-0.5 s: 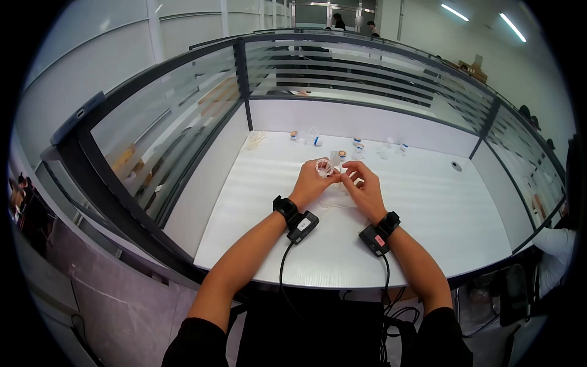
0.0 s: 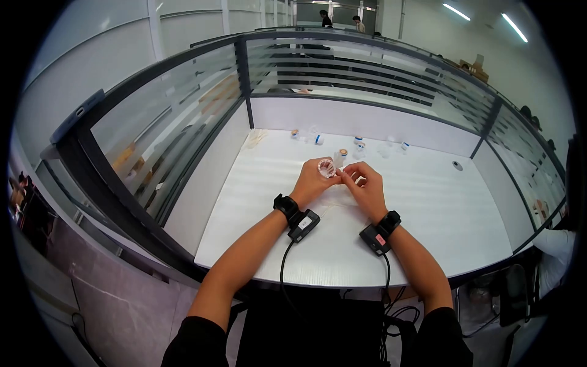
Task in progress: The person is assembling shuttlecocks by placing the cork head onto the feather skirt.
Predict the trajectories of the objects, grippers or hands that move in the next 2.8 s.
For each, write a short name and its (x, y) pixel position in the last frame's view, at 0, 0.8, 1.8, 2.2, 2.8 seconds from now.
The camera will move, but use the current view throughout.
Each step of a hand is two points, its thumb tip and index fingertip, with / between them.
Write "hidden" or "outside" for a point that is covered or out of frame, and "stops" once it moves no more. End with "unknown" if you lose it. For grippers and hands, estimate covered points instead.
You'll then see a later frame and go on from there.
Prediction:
white shuttlecock skirt: (327, 168) (327, 168) (319, 162) (318, 159) (322, 161)
left hand: (343, 177)/(334, 175) (345, 176)/(336, 175) (338, 165)/(328, 168) (338, 164)/(330, 165) (342, 169)/(335, 167)
right hand: (341, 174)/(345, 173) (347, 173)/(349, 171) (353, 168)/(356, 167) (347, 173)/(350, 171) (343, 177)/(345, 175)

